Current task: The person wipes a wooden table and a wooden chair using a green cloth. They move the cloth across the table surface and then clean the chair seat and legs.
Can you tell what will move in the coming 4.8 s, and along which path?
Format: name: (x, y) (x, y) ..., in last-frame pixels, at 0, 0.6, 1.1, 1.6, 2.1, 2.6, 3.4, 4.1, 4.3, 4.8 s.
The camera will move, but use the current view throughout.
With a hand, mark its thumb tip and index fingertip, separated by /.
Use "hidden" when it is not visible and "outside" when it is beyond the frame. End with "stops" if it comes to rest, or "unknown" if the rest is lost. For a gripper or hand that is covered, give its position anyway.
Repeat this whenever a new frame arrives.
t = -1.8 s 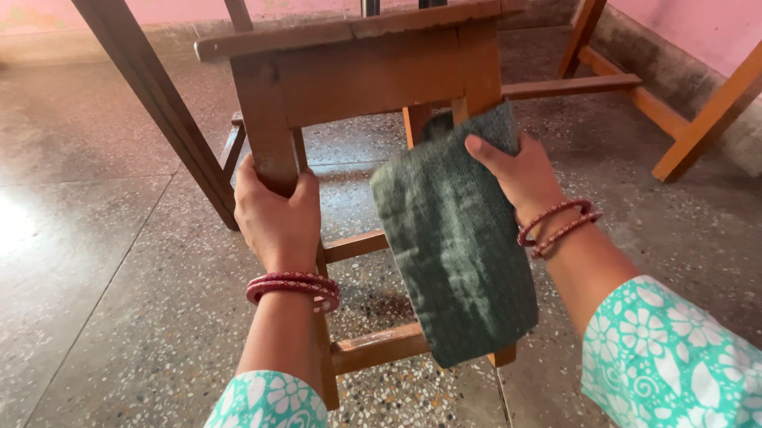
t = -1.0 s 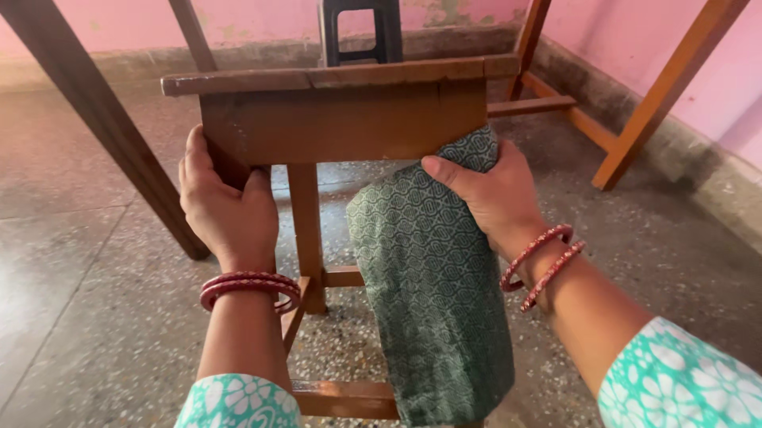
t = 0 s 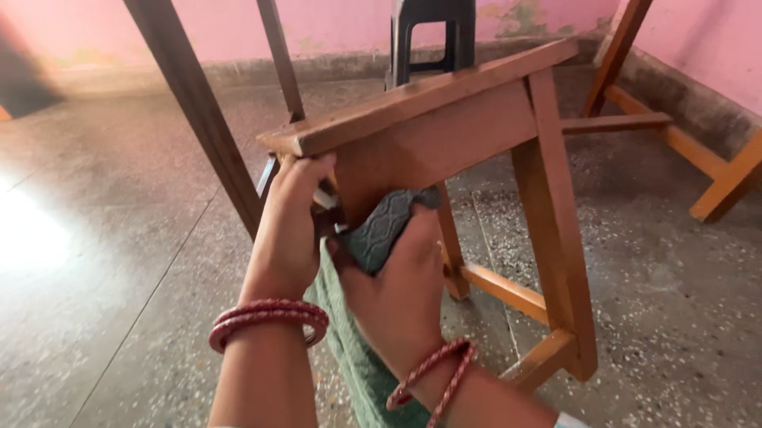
wooden stool: (435, 178) (436, 173) (438, 186) (430, 166) (421, 166) (418, 162) (413, 172) (402, 173) (389, 167) (402, 168)
green patterned cloth: (363, 303) (377, 308) (405, 283) (491, 232) (527, 206) (531, 311) (513, 261) (508, 263) (477, 193) (347, 273)
left hand: (324, 163)/(324, 147) (382, 161)/(353, 140) (382, 143)/(370, 135) (391, 165)/(329, 125) (392, 151)/(331, 139) (369, 145)/(324, 138) (371, 153)/(297, 154) (338, 151)/(288, 152) (297, 143)/(273, 145) (271, 138)/(323, 140)
right hand: (336, 247)/(399, 207) (382, 232)/(409, 216) (414, 190)/(418, 138) (537, 132)/(543, 131) (594, 95)/(620, 84) (530, 226)/(571, 189) (498, 183)/(552, 128) (511, 189)/(549, 151) (487, 130)/(510, 82) (335, 323)/(360, 236)

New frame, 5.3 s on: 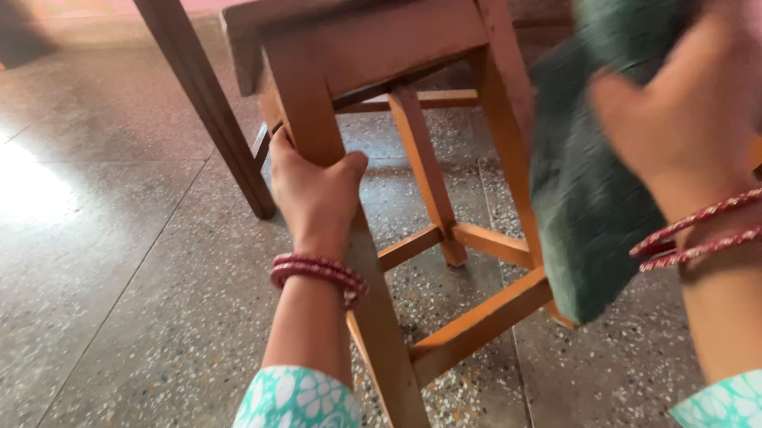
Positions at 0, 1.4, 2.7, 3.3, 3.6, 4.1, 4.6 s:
wooden stool: (399, 125) (384, 158) (385, 137) (383, 174) (393, 220) (424, 225) (435, 242)
green patterned cloth: (595, 155) (566, 234) (568, 185) (634, 85) outside (471, 29) outside
left hand: (355, 158)/(304, 129) (339, 157)/(150, 77) (478, 79)/(416, 25) (506, 145)/(426, 79) (484, 170)/(429, 97) (508, 201)/(497, 166) (609, 129)/(401, 39)
right hand: (593, 85)/(631, 37) (550, 66)/(525, 59) (520, 121)/(527, 95) (641, 28)/outside (539, 46)/outside (478, 90)/(486, 4) outside

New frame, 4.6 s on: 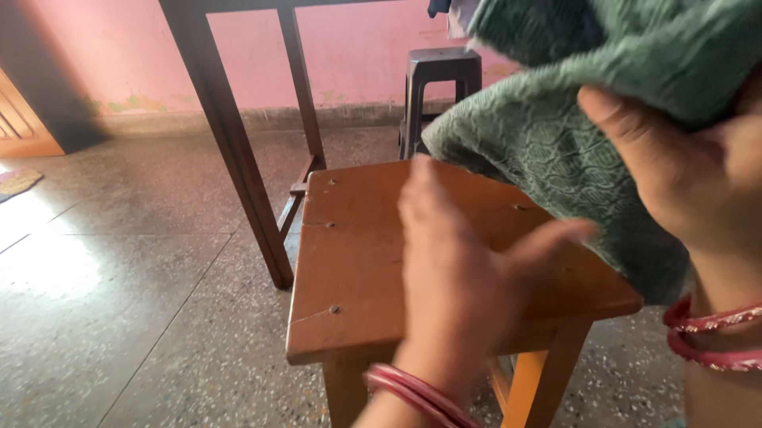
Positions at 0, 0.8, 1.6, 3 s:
green patterned cloth: (583, 131) (489, 190) (432, 264) (383, 261)
left hand: (577, 238)/(419, 158) (329, 60)/(331, 68) (406, 268)/(385, 213) (367, 241)/(312, 195)
right hand: (597, 105)/(611, 79) (569, 14)/(516, 31) (398, 262)/(398, 209) (360, 281)/(369, 212)

